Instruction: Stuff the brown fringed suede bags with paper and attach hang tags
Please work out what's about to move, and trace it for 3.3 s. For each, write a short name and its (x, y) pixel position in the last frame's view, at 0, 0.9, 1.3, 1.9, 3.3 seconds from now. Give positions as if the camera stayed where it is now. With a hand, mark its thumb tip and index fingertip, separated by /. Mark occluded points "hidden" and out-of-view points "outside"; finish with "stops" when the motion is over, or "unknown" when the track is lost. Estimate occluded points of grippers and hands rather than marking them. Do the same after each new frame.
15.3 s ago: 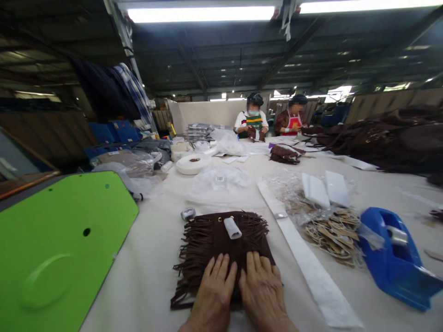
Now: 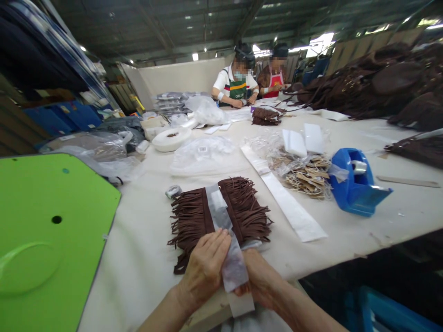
translucent white paper strip: (228, 240) (220, 224) (219, 219) (220, 221) (222, 228)
left hand: (222, 252)/(232, 238) (222, 260)/(231, 244) (225, 251)/(231, 244) (224, 258)/(232, 247) (224, 260)/(238, 251)

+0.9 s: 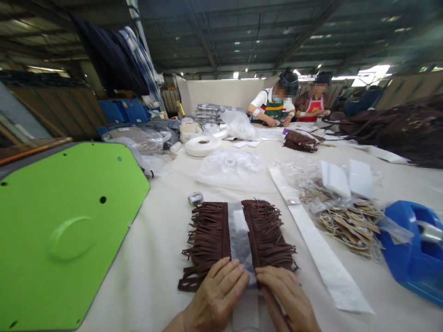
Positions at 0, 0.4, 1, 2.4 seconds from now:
left hand: (236, 292)/(249, 276) (241, 282)/(248, 275) (238, 290)/(248, 280) (240, 294)/(257, 289)
right hand: (267, 284)/(254, 272) (247, 218)/(234, 216) (248, 246)/(233, 245) (274, 309)/(254, 293)

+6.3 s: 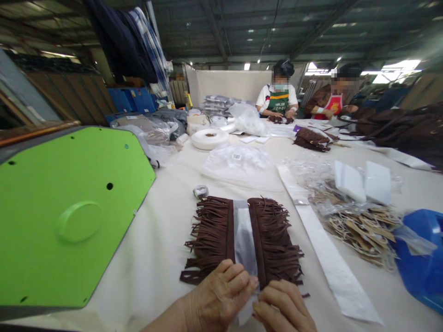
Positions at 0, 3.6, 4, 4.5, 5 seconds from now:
left hand: (248, 303)/(257, 282) (246, 291)/(254, 283) (247, 288)/(254, 281) (243, 291)/(251, 284) (241, 298)/(252, 285)
right hand: (259, 301)/(255, 304) outside/(244, 326) outside outside unknown

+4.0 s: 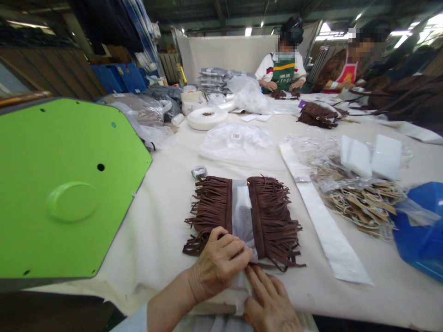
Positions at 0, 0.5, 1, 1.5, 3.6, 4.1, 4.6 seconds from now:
translucent white paper strip: (243, 229) (242, 227) (242, 228) (241, 218) hidden hidden (240, 217)
left hand: (246, 259)/(252, 253) (241, 262)/(249, 256) (239, 267)/(250, 256) (233, 251)/(236, 232) unknown

